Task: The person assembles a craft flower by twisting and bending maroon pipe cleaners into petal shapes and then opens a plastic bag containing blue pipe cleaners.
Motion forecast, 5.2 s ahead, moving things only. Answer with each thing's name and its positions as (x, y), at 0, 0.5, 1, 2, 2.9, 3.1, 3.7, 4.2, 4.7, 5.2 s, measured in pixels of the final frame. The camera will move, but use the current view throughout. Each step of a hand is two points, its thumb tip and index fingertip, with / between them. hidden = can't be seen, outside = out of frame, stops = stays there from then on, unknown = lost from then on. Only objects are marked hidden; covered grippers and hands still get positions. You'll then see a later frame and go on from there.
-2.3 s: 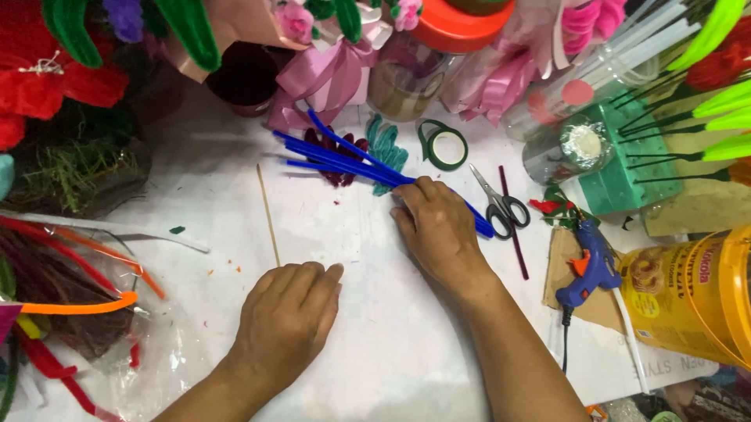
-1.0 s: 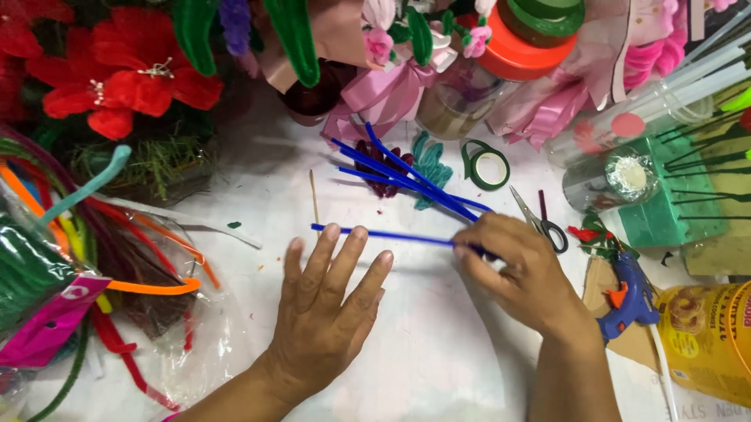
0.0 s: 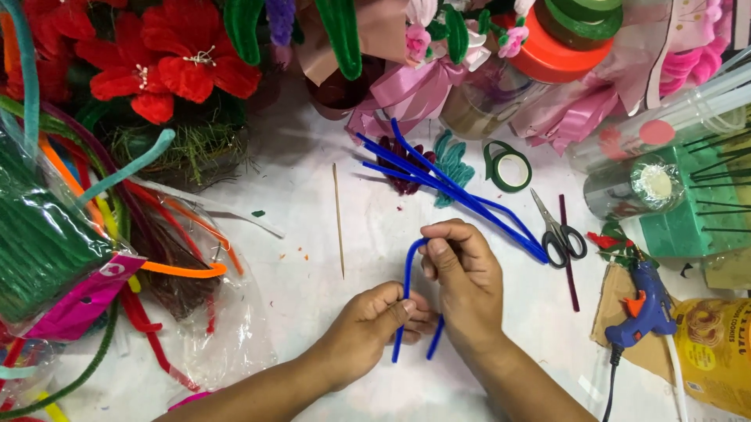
black-handled scissors: (556, 232) (556, 232) (556, 232) (556, 232) (556, 232) (556, 232) (556, 232) (554, 230) (575, 225) (408, 279)
blue pipe cleaner: (420, 243) (400, 247) (448, 255) (467, 294) (445, 272) (432, 283) (427, 299) (398, 268) (402, 271) (349, 225)
left hand: (413, 301)/(428, 311) (408, 305)/(408, 320) (420, 316)/(419, 322) (423, 330)/(431, 337) (402, 329)/(427, 332) (407, 316)/(426, 321) (414, 312)/(422, 317) (392, 288)/(391, 288) (391, 287)/(384, 287) (350, 243)/(339, 246)
right hand: (436, 240)/(430, 232) (414, 247)/(398, 237) (459, 278)/(433, 250) (472, 323)/(443, 287) (444, 286)/(430, 268) (440, 277)/(433, 271) (431, 289)/(431, 292) (558, 236)/(572, 241) (577, 255)/(587, 247) (415, 300)/(395, 304)

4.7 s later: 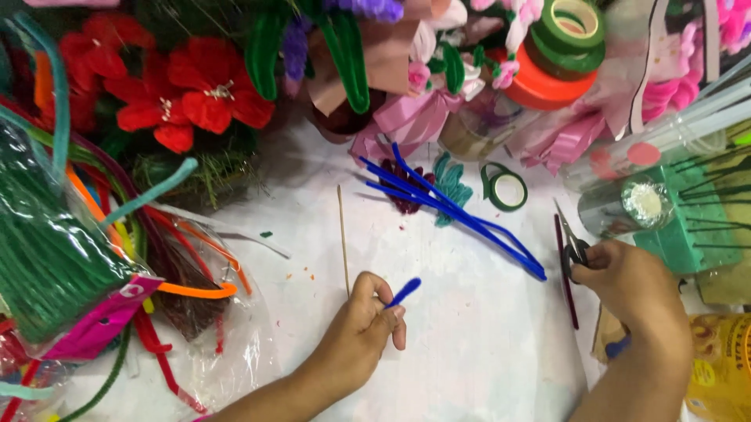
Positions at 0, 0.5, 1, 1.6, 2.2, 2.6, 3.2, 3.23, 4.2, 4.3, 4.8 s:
black-handled scissors: (571, 244) (413, 299) (409, 290) (406, 278) (454, 268) stops
blue pipe cleaner: (406, 291) (355, 246) (370, 259) (372, 259) (392, 280) (403, 275) stops
blue pipe cleaner: (456, 211) (456, 211) (456, 211) (456, 211) (456, 211) (469, 212) (416, 271) (416, 276) (406, 265) (401, 264) (397, 262)
left hand: (396, 307)/(389, 307) (355, 264)/(345, 267) (366, 274)/(360, 274) (371, 279)/(365, 282) (396, 310)/(395, 284) (397, 306)/(403, 300) (399, 306)/(422, 277) (398, 302)/(417, 275) (393, 290)/(394, 299) (389, 286)/(391, 295) (386, 285)/(388, 296)
right hand: (575, 273)/(584, 265) (420, 319)/(400, 324) (431, 297)/(388, 324) (426, 278)/(398, 314) (485, 251)/(482, 251) (493, 233)/(493, 227) (471, 271)/(473, 265) (467, 278)/(468, 274) (416, 298)/(420, 290) (412, 301)/(415, 292) (406, 299)/(409, 292)

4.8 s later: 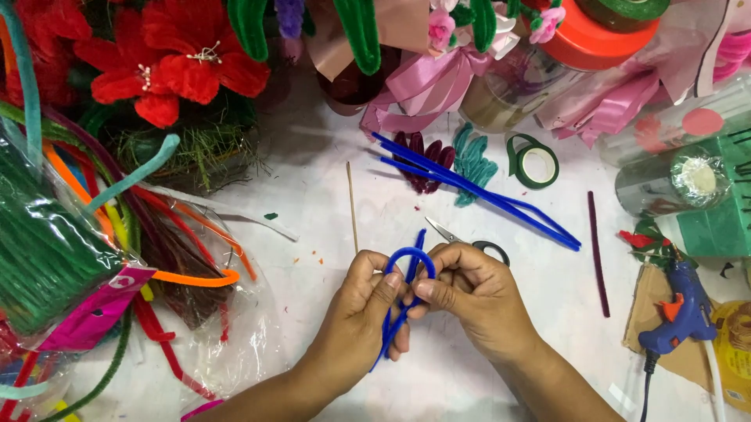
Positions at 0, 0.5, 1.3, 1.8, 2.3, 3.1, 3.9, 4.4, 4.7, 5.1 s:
black-handled scissors: (462, 245) (462, 245) (462, 245) (470, 253) (470, 281) (435, 265) (488, 253) (477, 259) (478, 258) (481, 265)
blue pipe cleaner: (410, 251) (434, 271) (435, 305) (409, 260) (368, 222) (393, 235) (397, 261) (428, 270) (424, 265) (423, 262)
left hand: (398, 273)/(400, 283) (409, 292)/(413, 299) (425, 315)/(421, 327) (400, 284)/(394, 286) (365, 248)/(355, 254) (381, 268)/(374, 264) (407, 291)/(395, 250) (415, 307)/(420, 283) (413, 306)/(420, 289) (414, 304)/(421, 291)
right hand: (420, 289)/(423, 280) (427, 315)/(429, 254) (442, 309)/(447, 294) (478, 273)/(487, 262) (470, 305)/(464, 275) (474, 277)/(411, 305) (496, 272)/(507, 282) (500, 265)/(513, 284) (504, 269)/(519, 288) (508, 218)/(512, 203)

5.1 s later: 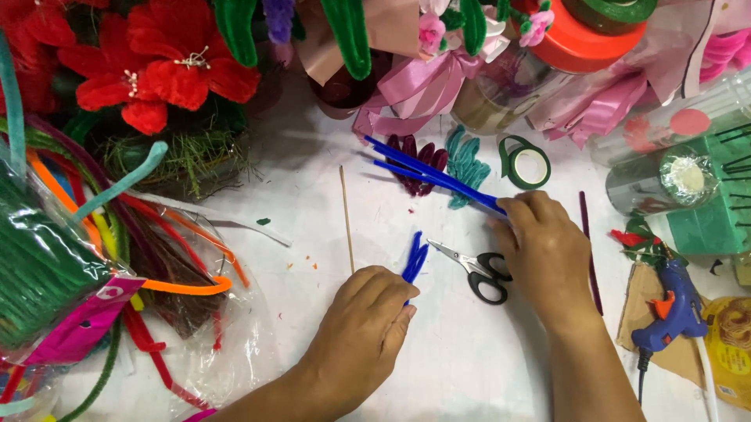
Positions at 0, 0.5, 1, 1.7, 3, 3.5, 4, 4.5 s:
blue pipe cleaner: (465, 190) (468, 185) (460, 214) (481, 194) (430, 254) (451, 249) (460, 263) (471, 283)
blue pipe cleaner: (465, 192) (468, 188) (458, 215) (452, 212) stops
left hand: (407, 309)/(414, 295) (404, 304)/(415, 298) (402, 304)/(414, 296) (403, 297)/(414, 285) (421, 313)/(425, 324) (424, 327)/(429, 323) (405, 325)/(431, 322) (422, 338)/(439, 346)
right hand: (500, 220)/(504, 205) (516, 215)/(516, 214) (500, 231)/(496, 227) (501, 230)/(479, 210) (441, 271)/(442, 261) (463, 260)/(459, 250) (469, 287)/(453, 258) (478, 316)/(469, 300)

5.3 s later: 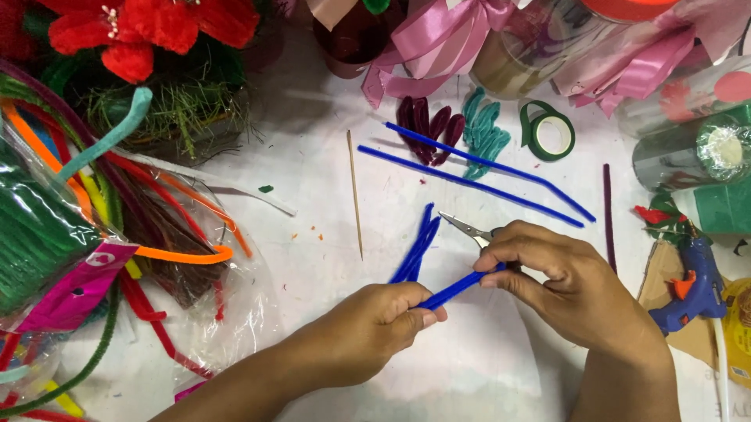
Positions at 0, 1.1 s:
left hand: (428, 311)/(444, 326) (416, 300)/(442, 301)
right hand: (480, 283)/(475, 268) (480, 269)/(466, 250)

